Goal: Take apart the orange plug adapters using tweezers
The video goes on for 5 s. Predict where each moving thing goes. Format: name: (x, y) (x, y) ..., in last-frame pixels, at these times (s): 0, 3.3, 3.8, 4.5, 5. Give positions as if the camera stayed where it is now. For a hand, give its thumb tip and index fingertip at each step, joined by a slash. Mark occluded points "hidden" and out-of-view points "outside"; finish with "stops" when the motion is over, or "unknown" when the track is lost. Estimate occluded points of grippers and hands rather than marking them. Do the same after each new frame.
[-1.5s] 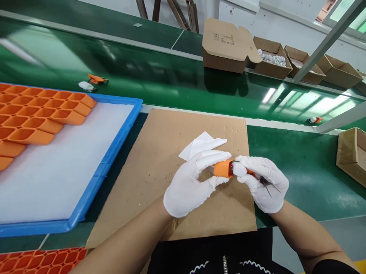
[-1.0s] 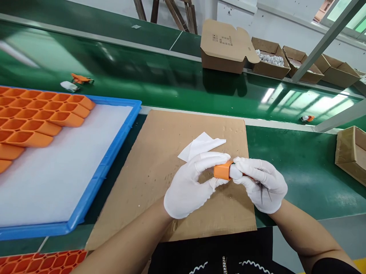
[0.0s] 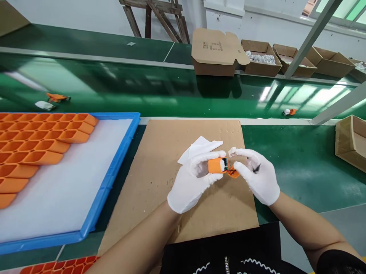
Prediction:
orange adapter shell: (215, 166) (219, 183) (219, 186) stops
orange plug with circuit board: (231, 171) (228, 201) (228, 205) (225, 208) (226, 207)
metal tweezers: (256, 168) (262, 165) (264, 173) (265, 172) (264, 178)
left hand: (225, 174)/(225, 158) (226, 198)/(229, 193) (223, 197)/(229, 190) (219, 206)/(225, 200) (217, 205)/(223, 199)
right hand: (231, 166)/(230, 154) (246, 171)/(243, 169) (242, 180)/(239, 182) (245, 177)/(242, 177) (246, 181)/(240, 185)

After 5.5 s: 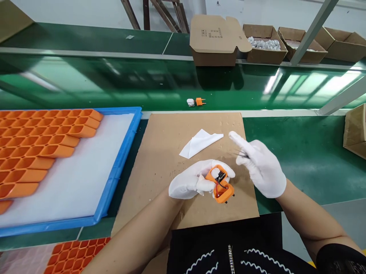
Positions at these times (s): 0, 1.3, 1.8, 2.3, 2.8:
orange adapter shell: (216, 175) (214, 175) (214, 160) (222, 160) (222, 160)
orange plug with circuit board: (224, 193) (222, 191) (230, 161) (234, 168) (234, 167)
metal tweezers: (245, 155) (249, 169) (252, 152) (236, 154) (241, 153)
left hand: (214, 191)/(230, 176) (209, 189)/(227, 177) (223, 165)/(224, 150) (227, 167)/(226, 146) (226, 169)/(224, 149)
right hand: (241, 157)/(227, 140) (232, 165)/(227, 171) (230, 159)/(237, 141) (226, 155)/(228, 163) (225, 153)/(225, 163)

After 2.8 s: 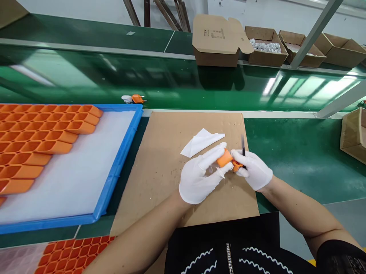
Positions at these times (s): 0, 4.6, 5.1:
orange adapter shell: (224, 159) (181, 88) (181, 88)
orange plug with circuit board: (236, 166) (189, 90) (189, 90)
metal tweezers: (244, 152) (273, 127) (284, 117)
orange plug with circuit board: hidden (329, 104) (316, 102)
right hand: (228, 152)/(227, 162) (263, 123)/(255, 129) (302, 104)/(306, 104)

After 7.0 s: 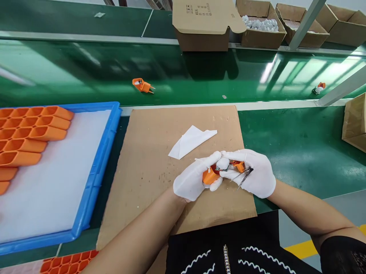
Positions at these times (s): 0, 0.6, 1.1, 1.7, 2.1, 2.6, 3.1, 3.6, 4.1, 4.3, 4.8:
metal tweezers: (244, 175) (243, 177) (249, 172) (254, 155) (257, 158) (253, 158) (252, 166) (257, 166) (250, 173) (247, 175) (242, 179)
orange adapter shell: (210, 176) (211, 182) (214, 172) (210, 157) (213, 158) (210, 153) (211, 158) (212, 157) (217, 160) (218, 161) (221, 162)
orange plug with circuit board: (232, 164) (232, 168) (232, 163) (236, 151) (238, 153) (240, 152) (235, 159) (246, 153) (242, 157) stops
left hand: (224, 155)/(217, 172) (229, 162)/(217, 178) (221, 159)/(223, 154) (223, 164)/(214, 150) (220, 165)/(219, 149) (219, 164)/(220, 146) (216, 163)/(219, 148) (218, 164)/(208, 156) (221, 166)/(218, 156) (222, 167)/(221, 157) (222, 168)/(224, 156)
right hand: (222, 172)/(219, 155) (223, 173)/(218, 161) (226, 168)/(219, 149) (233, 155)/(229, 139) (233, 157)/(232, 140) (231, 158)/(235, 151) (232, 159)/(228, 147) (236, 155)/(230, 144) (238, 157)/(228, 148) (238, 158)/(229, 149) (244, 162)/(228, 149)

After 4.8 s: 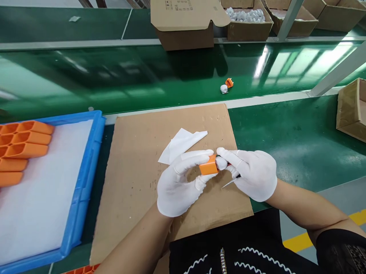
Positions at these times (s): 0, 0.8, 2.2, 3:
metal tweezers: (233, 180) (222, 187) (243, 179) (244, 164)
orange adapter shell: (208, 165) (216, 165) (207, 163) (216, 176)
orange plug with circuit board: (223, 163) hidden (219, 162) (232, 183)
left hand: (212, 171)/(210, 159) (220, 173)/(214, 159) (217, 169)/(211, 155) (222, 178)/(225, 170)
right hand: (235, 162)/(215, 151) (231, 170)/(217, 149) (223, 166)/(216, 160) (216, 180)/(214, 174)

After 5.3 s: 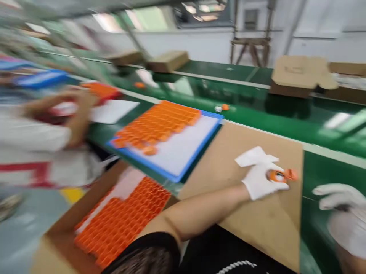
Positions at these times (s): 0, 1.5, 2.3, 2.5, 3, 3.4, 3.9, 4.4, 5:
metal tweezers: (337, 205) (321, 197) (320, 198) (319, 197) (319, 200) (315, 196) (317, 195) (316, 196) (313, 195)
left hand: (293, 191)/(289, 178) (284, 188)/(282, 177) stops
right hand: (333, 191)/(315, 200) (298, 188)/(299, 184) (297, 188)/(296, 186) (299, 187)/(297, 187) (298, 189)/(296, 189) (296, 188)/(295, 187) (296, 187)/(296, 187) (297, 188)/(295, 187) (295, 186)/(293, 186)

